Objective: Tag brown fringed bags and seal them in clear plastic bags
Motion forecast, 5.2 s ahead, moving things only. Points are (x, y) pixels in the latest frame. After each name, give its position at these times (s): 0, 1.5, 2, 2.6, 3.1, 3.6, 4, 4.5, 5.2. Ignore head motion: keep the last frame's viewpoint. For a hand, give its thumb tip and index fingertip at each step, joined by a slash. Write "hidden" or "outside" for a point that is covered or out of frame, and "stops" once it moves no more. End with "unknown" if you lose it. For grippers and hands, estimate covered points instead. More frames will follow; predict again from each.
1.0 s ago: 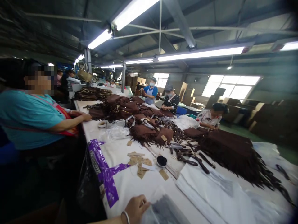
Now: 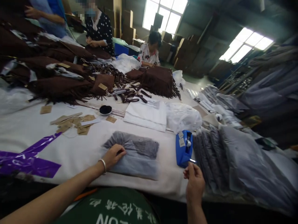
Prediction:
small strip of clear tape: hidden hidden hidden hidden hidden hidden hidden (191, 151) (146, 149)

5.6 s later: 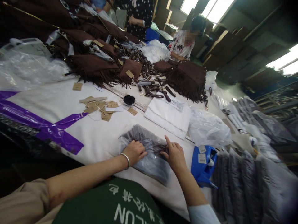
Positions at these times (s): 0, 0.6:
small strip of clear tape: (162, 147) (146, 146)
left hand: (147, 153)/(142, 154) (129, 145)/(128, 145)
right hand: (160, 153)/(164, 137) (150, 148)/(149, 151)

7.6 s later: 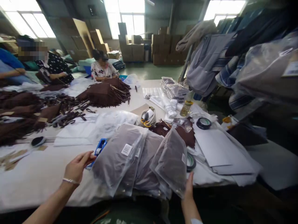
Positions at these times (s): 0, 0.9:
left hand: (93, 153)/(93, 153) (158, 189)/(156, 171)
right hand: (189, 170)/(176, 169) (177, 184)/(173, 171)

